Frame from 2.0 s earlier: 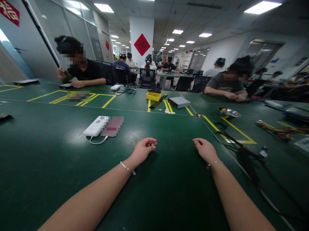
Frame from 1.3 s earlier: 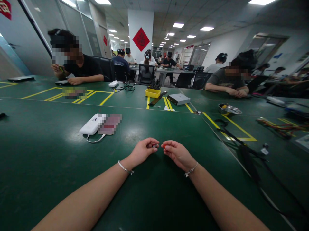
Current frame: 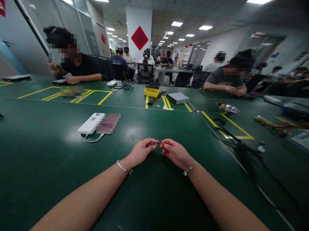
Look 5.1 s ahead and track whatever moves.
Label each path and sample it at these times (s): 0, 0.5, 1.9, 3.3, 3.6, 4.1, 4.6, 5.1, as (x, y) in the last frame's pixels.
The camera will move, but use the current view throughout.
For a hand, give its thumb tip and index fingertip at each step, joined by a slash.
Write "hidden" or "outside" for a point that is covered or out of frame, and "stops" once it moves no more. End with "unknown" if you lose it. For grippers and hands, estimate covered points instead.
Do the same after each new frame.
small orange-red plastic cap: (162, 146) (162, 147) (157, 141) hidden (213, 143) stops
small black and silver switch body: (157, 144) (156, 146) (155, 142) hidden (213, 145) (213, 145) hidden hidden
right hand: (165, 145)/(164, 143) (164, 146)/(162, 144) (160, 145)/(157, 139) unknown

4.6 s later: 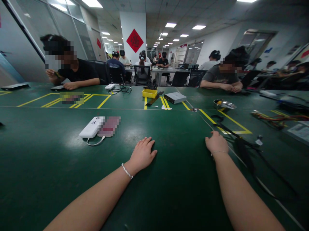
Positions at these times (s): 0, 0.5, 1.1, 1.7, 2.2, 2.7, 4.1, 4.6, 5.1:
small orange-red plastic cap: (210, 139) (210, 139) (210, 139) (190, 140) (172, 141) hidden (162, 145) (159, 144) (156, 141)
right hand: (206, 137)/(211, 134) (208, 138)/(209, 139) (160, 144)/(160, 145) (203, 137)/(207, 135) (173, 141)/(173, 139) (164, 150)/(163, 147) (164, 145)/(164, 143) (161, 145)/(160, 143) (159, 147)/(156, 140)

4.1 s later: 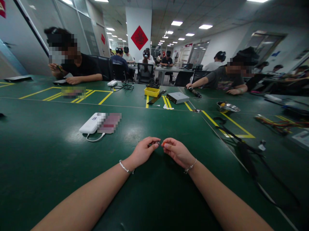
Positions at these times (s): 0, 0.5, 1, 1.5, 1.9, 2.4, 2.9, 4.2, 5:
small orange-red plastic cap: (163, 145) (160, 144) (157, 140) (160, 142) (177, 142) (197, 142) (216, 142) stops
small black and silver switch body: (158, 143) (158, 144) (155, 142) (159, 145) (176, 144) (196, 144) (214, 143) hidden (156, 140)
left hand: (157, 145)/(161, 141) (158, 147)/(159, 145) (156, 144)/(156, 143) (159, 149)/(159, 143) (154, 144)/(155, 140) (155, 145)/(155, 142) (156, 144)/(160, 141) (157, 145)/(159, 146) (156, 141)/(157, 143)
right hand: (165, 145)/(165, 143) (161, 145)/(160, 142) (160, 146)/(157, 140) (163, 143)/(162, 141) (204, 135)/(202, 135) (218, 139)/(217, 140) (156, 156)/(154, 144) (212, 138)/(208, 135) (171, 146)/(170, 133)

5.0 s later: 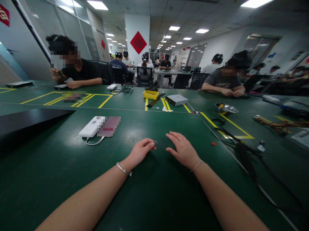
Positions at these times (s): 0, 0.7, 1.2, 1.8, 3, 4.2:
small orange-red plastic cap: (213, 144) (186, 145) (164, 146) (163, 147) (164, 145) (159, 145)
small black and silver switch body: (155, 142) (149, 137) (152, 140) (154, 144) (157, 145) (156, 146)
left hand: (155, 144)/(156, 146) (148, 139)/(150, 138) (151, 144)/(153, 142) (156, 150)/(153, 145) (157, 149)/(156, 145) (156, 149)/(156, 147)
right hand: (170, 148)/(168, 135) (206, 144)/(203, 144) (165, 146)/(163, 146) (164, 146)/(163, 147) (167, 141)/(162, 146) (160, 149)/(159, 144)

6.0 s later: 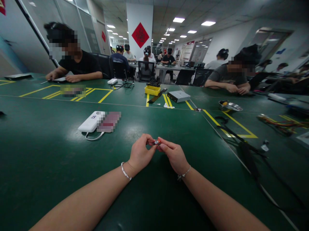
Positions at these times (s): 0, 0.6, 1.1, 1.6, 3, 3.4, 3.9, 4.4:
small orange-red plastic cap: (159, 141) (207, 135) (210, 137) (213, 140) (213, 140) (199, 141) (181, 143) (163, 145)
small black and silver switch body: (156, 142) (206, 137) (209, 138) (212, 140) hidden (156, 140) (157, 140) (158, 144)
left hand: (155, 144)/(153, 142) (155, 151)/(157, 142) (155, 152)/(158, 144) (155, 151)/(159, 140) (160, 150)/(160, 148) (156, 144)/(158, 142) (156, 143)/(158, 141) (159, 149)/(158, 144)
right hand: (161, 146)/(158, 139) (208, 134)/(205, 133) (211, 135)/(209, 131) (168, 146)/(163, 139) (162, 148)/(155, 147) (198, 136)/(201, 128) (209, 141)/(205, 139) (164, 144)/(163, 142)

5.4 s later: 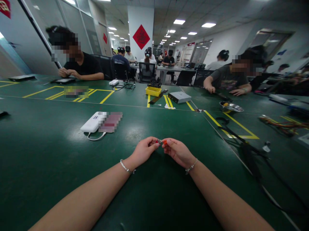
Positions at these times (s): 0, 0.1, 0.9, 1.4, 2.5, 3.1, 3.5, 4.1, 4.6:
small orange-red plastic cap: (165, 142) (165, 142) (165, 143) (164, 144) (162, 143) (162, 143) (162, 143) (161, 144) (169, 138)
small black and silver switch body: (161, 142) (160, 142) (156, 144) (159, 142) (161, 146) (160, 147) (160, 146) (160, 147) (168, 140)
left hand: (159, 145)/(161, 143) (159, 145)/(160, 143) (156, 146)/(155, 144) (158, 146)/(160, 142) (160, 149)/(161, 144) stops
right hand: (167, 141)/(163, 142) (167, 142)/(164, 142) (167, 143)/(165, 140) (165, 144)/(164, 141) (164, 144)/(162, 142) (164, 144)/(162, 143) (164, 145)/(160, 142) (163, 147)/(159, 144) (171, 140)/(169, 138)

